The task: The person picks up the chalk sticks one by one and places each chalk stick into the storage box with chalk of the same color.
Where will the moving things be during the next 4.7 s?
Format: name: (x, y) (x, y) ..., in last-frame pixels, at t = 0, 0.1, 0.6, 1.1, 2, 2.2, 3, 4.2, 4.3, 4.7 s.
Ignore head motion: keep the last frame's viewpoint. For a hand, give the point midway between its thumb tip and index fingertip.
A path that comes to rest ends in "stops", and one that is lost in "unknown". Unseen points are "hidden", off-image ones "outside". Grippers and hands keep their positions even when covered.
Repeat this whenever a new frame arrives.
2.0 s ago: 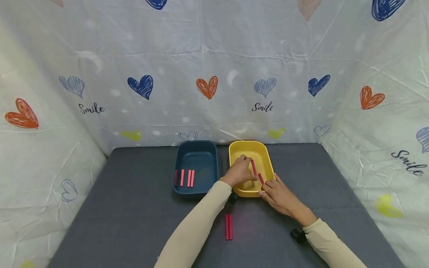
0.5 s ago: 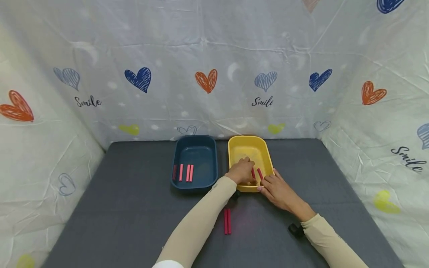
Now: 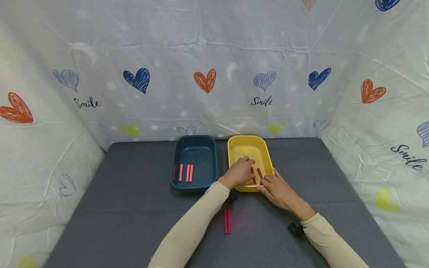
left hand: (241, 168) (241, 168) (238, 167) (236, 169) (213, 179) (211, 183) (212, 208) (213, 218) stops

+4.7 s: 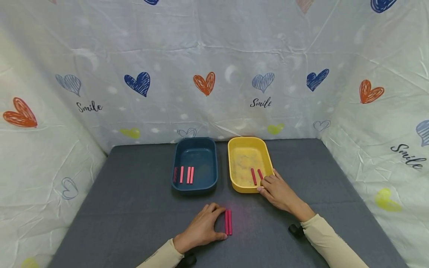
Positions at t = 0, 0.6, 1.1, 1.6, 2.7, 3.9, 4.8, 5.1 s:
dark pink chalk stick: (227, 222) (226, 216) (226, 203) (225, 184) (241, 161) (250, 165) (250, 171) (251, 174)
left hand: (215, 220) (214, 214) (214, 201) (213, 183) (228, 161) (237, 164) (238, 171) (237, 173)

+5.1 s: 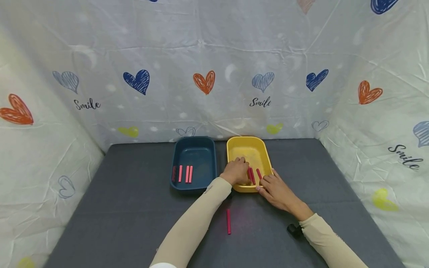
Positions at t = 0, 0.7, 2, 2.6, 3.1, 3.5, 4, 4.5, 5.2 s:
left hand: (235, 173) (236, 173) (230, 170) (220, 179) (216, 192) (216, 205) (216, 212) (216, 217) (216, 220)

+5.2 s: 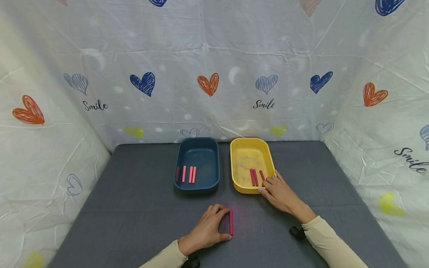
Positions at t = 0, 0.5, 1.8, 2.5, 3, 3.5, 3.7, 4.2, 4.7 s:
dark pink chalk stick: (231, 223) (231, 223) (229, 201) (230, 181) (237, 171) (242, 166) (244, 166) stops
left hand: (219, 220) (219, 220) (217, 200) (218, 180) (225, 170) (230, 166) (231, 166) (232, 164) (234, 164)

